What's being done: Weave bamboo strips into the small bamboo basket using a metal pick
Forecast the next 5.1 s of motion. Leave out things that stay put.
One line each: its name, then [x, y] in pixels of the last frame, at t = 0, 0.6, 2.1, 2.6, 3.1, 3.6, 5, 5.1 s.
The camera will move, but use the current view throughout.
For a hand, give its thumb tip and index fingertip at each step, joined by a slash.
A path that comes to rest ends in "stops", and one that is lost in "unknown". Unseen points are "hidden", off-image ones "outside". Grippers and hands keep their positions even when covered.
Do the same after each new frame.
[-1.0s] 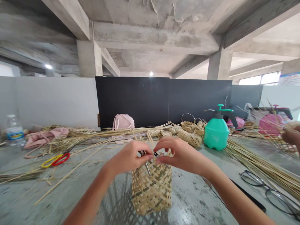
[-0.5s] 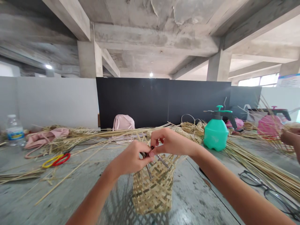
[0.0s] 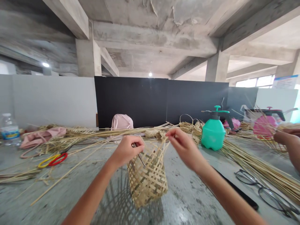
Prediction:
small woven bamboo basket: [148, 176] [146, 173] [152, 168] [152, 174] [153, 179] [152, 173] [149, 166] [150, 166]
left hand: [143, 148]/[145, 153] [141, 145]/[142, 150] [139, 141]/[140, 143] [136, 145]/[133, 150] [135, 150]/[136, 153] [140, 142]/[138, 147] [134, 141]/[133, 146] [135, 140]/[135, 143]
right hand: [168, 138]/[166, 139] [153, 160]/[156, 149] [169, 153]/[166, 153] [166, 162]/[166, 166] [167, 166]/[172, 162] [168, 160]/[172, 157] [154, 172]/[158, 158] [155, 171]/[162, 154]

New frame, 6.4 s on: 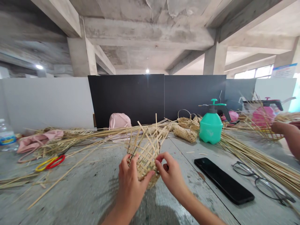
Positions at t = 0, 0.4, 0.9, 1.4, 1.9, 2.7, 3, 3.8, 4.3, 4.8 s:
small woven bamboo basket: [146, 161] [146, 163] [145, 162] [144, 164] [144, 164] [145, 165] [150, 171] [157, 188] [159, 191] [160, 190]
left hand: [150, 170]/[139, 155] [147, 169]/[139, 156] [145, 170]/[142, 151] [145, 171]/[144, 152] [148, 179]/[149, 159] [154, 178]/[150, 161] [134, 165]/[138, 154] [133, 163]/[134, 157] [132, 161]/[132, 159] [135, 166]/[130, 165]
right hand: [157, 161]/[157, 163] [152, 166]/[156, 163] [151, 167]/[154, 165] [150, 168]/[153, 165] [153, 163]/[149, 158] [143, 156]/[146, 163] [151, 153]/[158, 157] [156, 158]/[161, 160] [157, 162]/[162, 164] [158, 158]/[163, 162]

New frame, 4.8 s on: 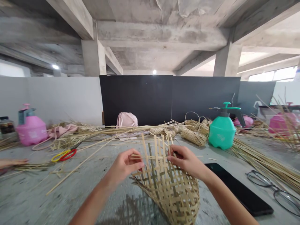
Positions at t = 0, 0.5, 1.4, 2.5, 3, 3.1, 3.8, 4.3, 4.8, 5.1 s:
small woven bamboo basket: [170, 189] [169, 188] [165, 192] [158, 188] [163, 191] [163, 192] [158, 182] [154, 181] stops
left hand: [146, 163]/[141, 162] [145, 154]/[145, 158] [138, 156]/[138, 162] [138, 153]/[133, 157] [144, 155]/[140, 167] [144, 156]/[141, 168] [140, 164]/[142, 164] [159, 154]/[162, 148] [155, 155]/[154, 155] [155, 153]/[153, 152]
right hand: [168, 158]/[173, 162] [165, 160]/[172, 163] [171, 167]/[169, 174] [163, 155]/[164, 151] [156, 175]/[156, 162] [156, 174]/[157, 162] [155, 169]/[155, 158] [161, 155]/[159, 155] [161, 154]/[159, 158] [163, 152]/[161, 156]

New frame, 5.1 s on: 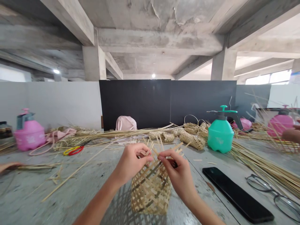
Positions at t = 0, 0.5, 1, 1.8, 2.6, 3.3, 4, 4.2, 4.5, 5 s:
small woven bamboo basket: [150, 186] [153, 188] [150, 179] [153, 181] [154, 179] [162, 185] [161, 189] [161, 188] [161, 188] [161, 182]
thin metal pick: hidden hidden hidden [136, 172] [138, 172] [142, 180] [141, 187] [141, 188] [141, 188] hidden
left hand: [153, 158]/[151, 157] [156, 159]/[156, 147] [150, 150]/[148, 148] [146, 152]/[141, 155] [146, 153]/[140, 155] [147, 161]/[144, 161] unknown
right hand: [160, 157]/[158, 161] [160, 159]/[155, 153] [166, 153]/[165, 147] [147, 169]/[145, 157] [152, 166]/[155, 149] [155, 166]/[154, 157] [152, 170]/[153, 163] [152, 169]/[153, 165] [156, 166]/[155, 159] [164, 167]/[162, 158]

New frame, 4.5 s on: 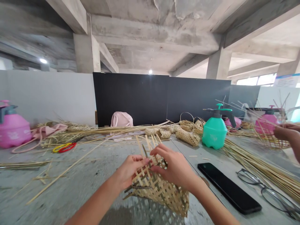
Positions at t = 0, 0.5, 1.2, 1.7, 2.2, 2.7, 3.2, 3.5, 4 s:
small woven bamboo basket: [160, 187] [160, 180] [157, 182] [166, 181] [166, 181] [171, 179] stops
left hand: [153, 160]/[151, 165] [147, 160]/[146, 166] [143, 166]/[146, 163] [159, 169]/[161, 165] [159, 169]/[158, 169] [161, 169]/[159, 170] unknown
right hand: [155, 164]/[153, 157] [163, 165]/[161, 156] [161, 164]/[158, 157] [163, 169]/[162, 157] [161, 168]/[165, 164] [159, 177]/[158, 171] [156, 178]/[159, 172] stops

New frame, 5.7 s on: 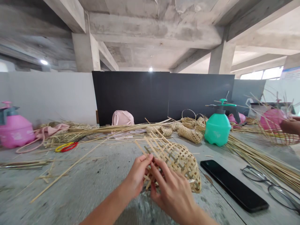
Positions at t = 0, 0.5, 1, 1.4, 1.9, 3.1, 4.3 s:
small woven bamboo basket: [173, 167] [172, 171] [163, 180] [163, 182] [163, 184] [170, 191] [157, 173]
left hand: [157, 156]/[154, 163] [158, 158]/[157, 165] [149, 162]/[147, 169] [147, 165]/[146, 169] [147, 167]/[145, 168] [154, 180]/[160, 181] [146, 147]/[148, 152]
right hand: [159, 181]/[150, 164] [155, 179]/[150, 169] [171, 158]/[169, 156] [170, 161]/[169, 159] [173, 160]/[171, 161] [174, 171]/[166, 155] [172, 159]/[175, 152]

